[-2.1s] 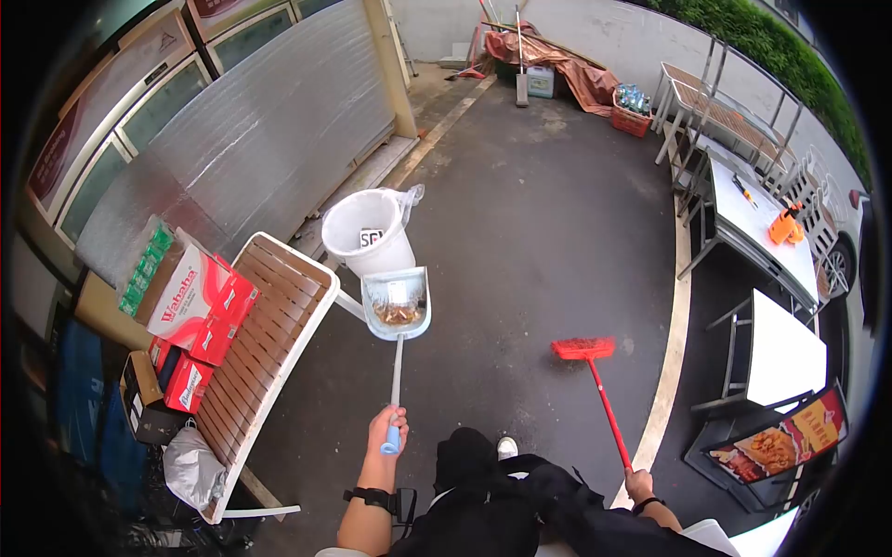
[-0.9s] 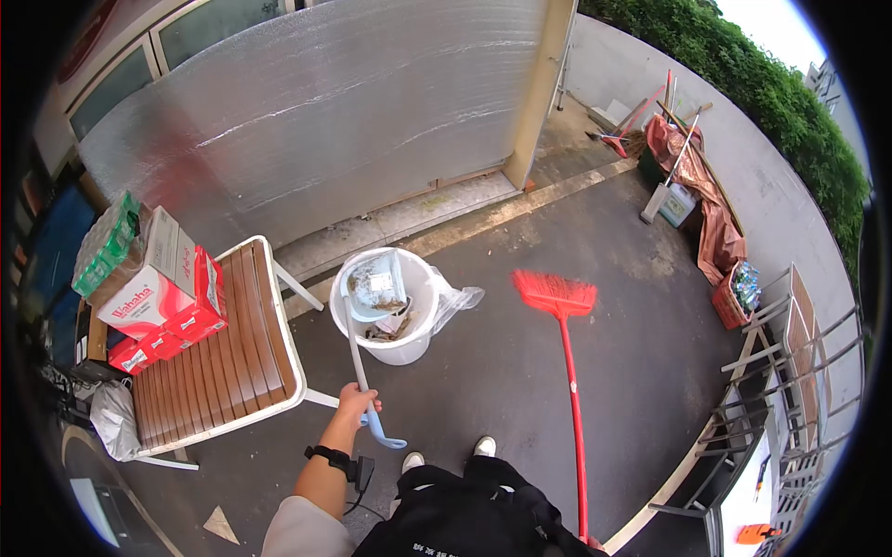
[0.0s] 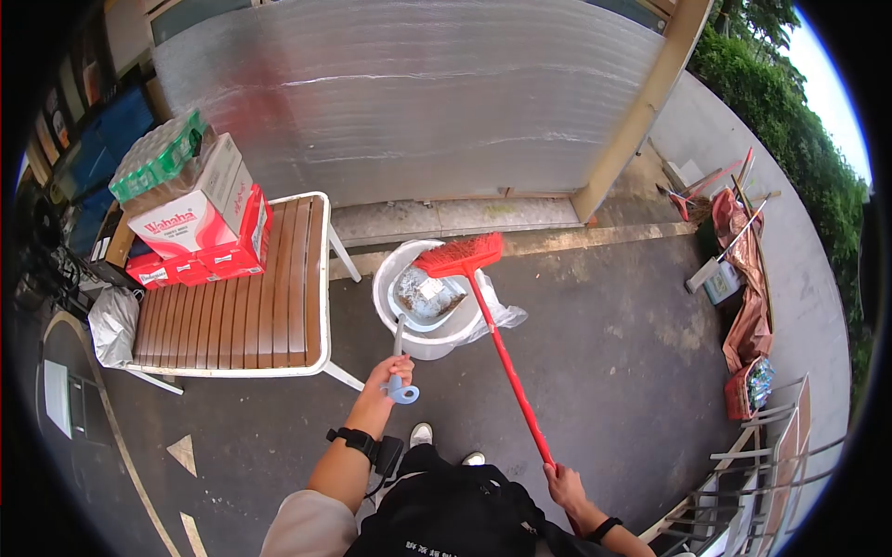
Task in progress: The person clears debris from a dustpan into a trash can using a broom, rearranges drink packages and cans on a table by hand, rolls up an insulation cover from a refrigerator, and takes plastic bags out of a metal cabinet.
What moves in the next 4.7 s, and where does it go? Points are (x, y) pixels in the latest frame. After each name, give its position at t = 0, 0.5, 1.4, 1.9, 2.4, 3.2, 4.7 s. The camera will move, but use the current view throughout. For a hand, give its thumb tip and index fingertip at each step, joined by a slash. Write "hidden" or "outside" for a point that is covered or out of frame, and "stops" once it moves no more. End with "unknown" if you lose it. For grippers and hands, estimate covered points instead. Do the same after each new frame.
light blue long-handled dustpan: (422, 299) (394, 283) (402, 286) (406, 278) (390, 273) (404, 282) (405, 274)
red broom: (493, 329) (454, 341) (474, 349) (494, 369) (464, 348) (489, 328) (491, 357)
left hand: (403, 355)/(397, 360) (406, 364)/(398, 369) (397, 381)/(394, 388) (394, 381)/(384, 379) (392, 373)/(389, 380) (395, 367)/(387, 372) (386, 371)/(383, 371)
right hand: (547, 466)/(553, 476) (537, 471)/(552, 474) (561, 477)/(575, 480) (564, 495)/(575, 500) (537, 486)/(548, 491) (544, 476)/(553, 486) (560, 496)/(571, 501)

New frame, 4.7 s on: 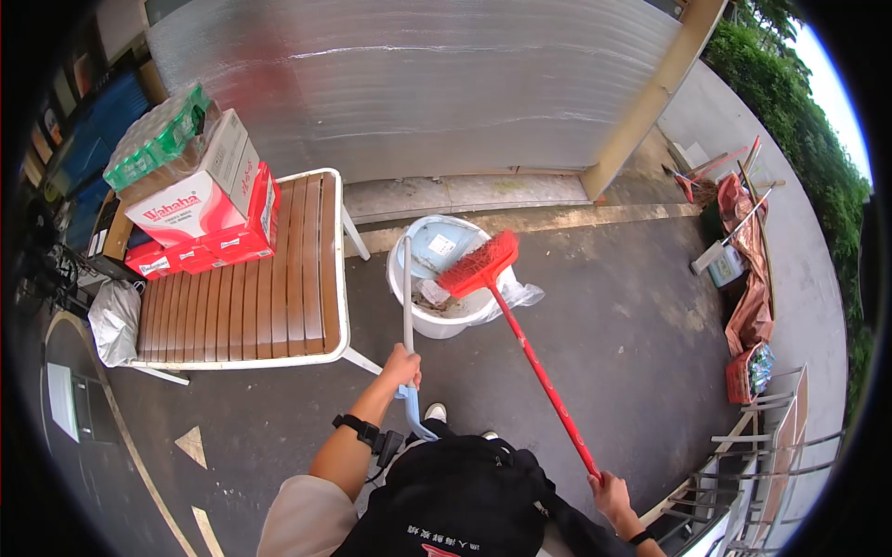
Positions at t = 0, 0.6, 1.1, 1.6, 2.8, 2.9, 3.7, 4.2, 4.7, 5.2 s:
light blue long-handled dustpan: (433, 255) (417, 265) (419, 260) (418, 254) (436, 254) (439, 254) (508, 157) (575, 171) (525, 166) (511, 200)
red broom: (521, 340) (503, 335) (517, 336) (506, 327) (512, 333) (525, 334) (578, 277) (634, 260) (588, 212) (518, 172)
left hand: (416, 357)/(412, 358) (432, 364)/(430, 371) (433, 362)/(425, 362) (420, 364)/(417, 372) (424, 358)/(418, 362) (422, 358)/(417, 358) (474, 261)/(478, 262) (566, 220)/(566, 224) (545, 206)/(545, 212) (543, 220)/(546, 224)
right hand: (591, 477)/(600, 482) (591, 474)/(601, 473) (602, 471)/(611, 471) (590, 463)/(603, 464) (595, 472)/(607, 474) (607, 466)/(621, 467) (620, 412)/(618, 426) (670, 337)/(674, 344) (645, 254)/(651, 258) (575, 171)/(586, 176)

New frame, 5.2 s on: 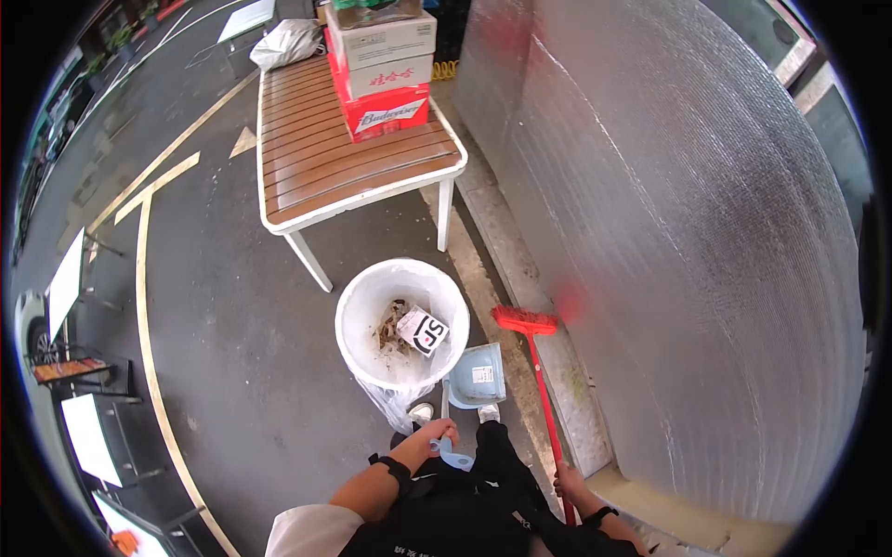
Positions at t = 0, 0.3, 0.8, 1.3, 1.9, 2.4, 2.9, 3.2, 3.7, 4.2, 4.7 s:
light blue long-handled dustpan: (475, 379) (468, 381) (417, 460) (400, 555) outside outside outside (441, 555) outside outside outside
red broom: (541, 383) (516, 350) (485, 420) (439, 481) outside (300, 544) (257, 515) (235, 498) (196, 554) outside outside
white trash can with plastic liner: (401, 324) (401, 324) (400, 327) (369, 365) (303, 480) (227, 511) stops
left hand: (455, 425)/(445, 429) (462, 449)/(454, 456) (448, 556)/outside outside outside unknown
right hand: (559, 461)/(554, 477) (551, 390)/(555, 405) (505, 427)/(511, 425) (475, 466)/(479, 467) (420, 518)/(422, 520) unknown

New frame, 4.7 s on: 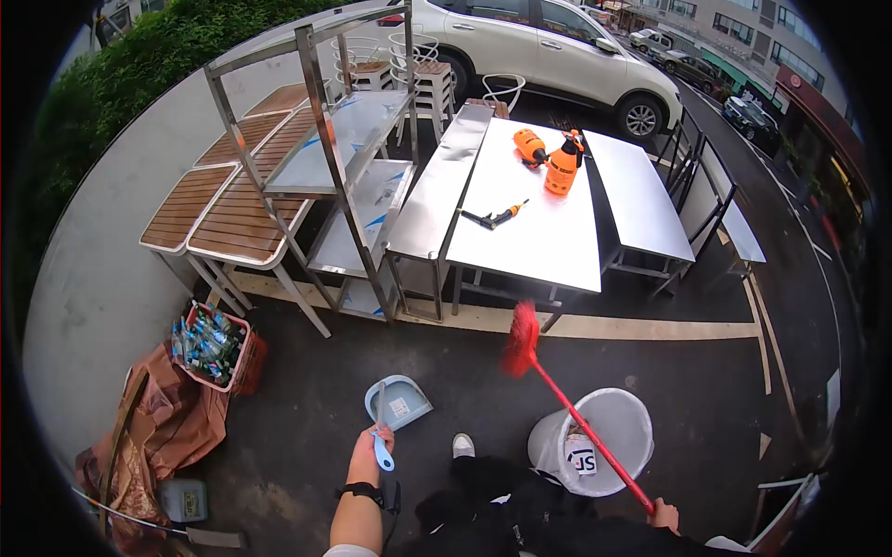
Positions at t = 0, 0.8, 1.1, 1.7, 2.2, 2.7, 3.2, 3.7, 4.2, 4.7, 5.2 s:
light blue long-handled dustpan: (396, 404) (440, 338) (433, 340) (433, 340) hidden hidden hidden hidden hidden hidden hidden
red broom: (564, 401) (502, 334) (481, 289) (473, 306) stops
left hand: (377, 424)/(382, 429) (433, 305)/(429, 304) (416, 294)/(416, 289) outside unknown
right hand: (648, 516)/(657, 508) (500, 265)/(507, 265) (458, 272)/(460, 274) (491, 548)/(488, 547) outside outside outside unknown

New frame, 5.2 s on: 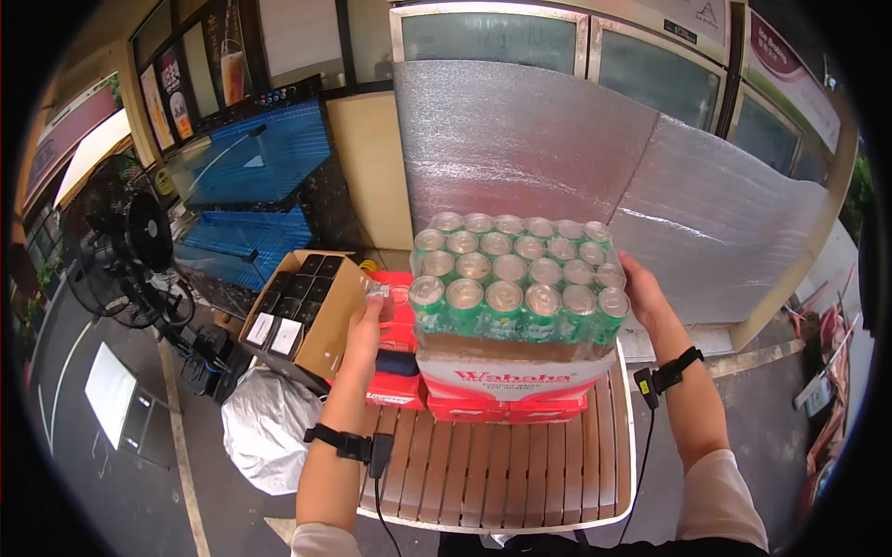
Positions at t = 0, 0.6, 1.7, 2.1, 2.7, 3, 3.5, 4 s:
shrink-wrapped pack of green cans: (516, 278) (530, 291) (572, 487) (562, 479) (575, 467) stops
left hand: (378, 297)/(392, 303) (414, 245)/(441, 253) (499, 465)/(506, 471) (485, 464)/(485, 473) (462, 386)/(466, 352) (463, 387)/(468, 354) (603, 398)/(616, 358) (612, 384)/(617, 354)
right hand: (624, 251)/(607, 265) (694, 279)/(664, 308) (654, 466)/(644, 483) (642, 460)/(631, 471) (656, 544)/(649, 549) outside outside outside

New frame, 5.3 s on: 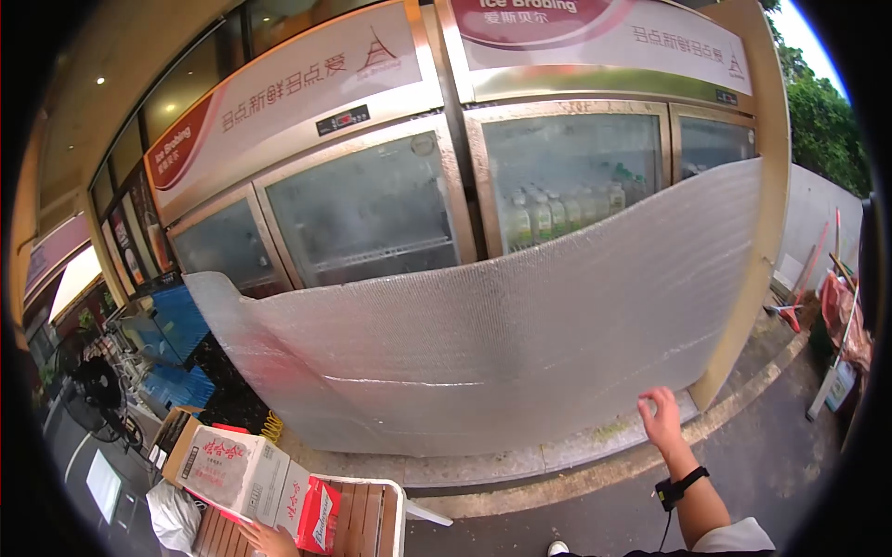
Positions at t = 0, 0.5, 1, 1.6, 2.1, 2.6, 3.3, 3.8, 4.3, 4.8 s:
silver foil insulation sheet: (495, 355) (468, 356) (428, 413) (563, 549) outside (743, 537) (796, 476) (805, 438) (803, 441) (802, 412)
left hand: (273, 528)/(253, 524) outside outside/(320, 551) (236, 370)/(241, 372) (444, 441)/(443, 425) (521, 429)/(513, 413) (800, 467)/(809, 441) unknown
right hand: (641, 408)/(644, 402) (493, 302)/(515, 282) (551, 462)/(593, 461) outside unknown

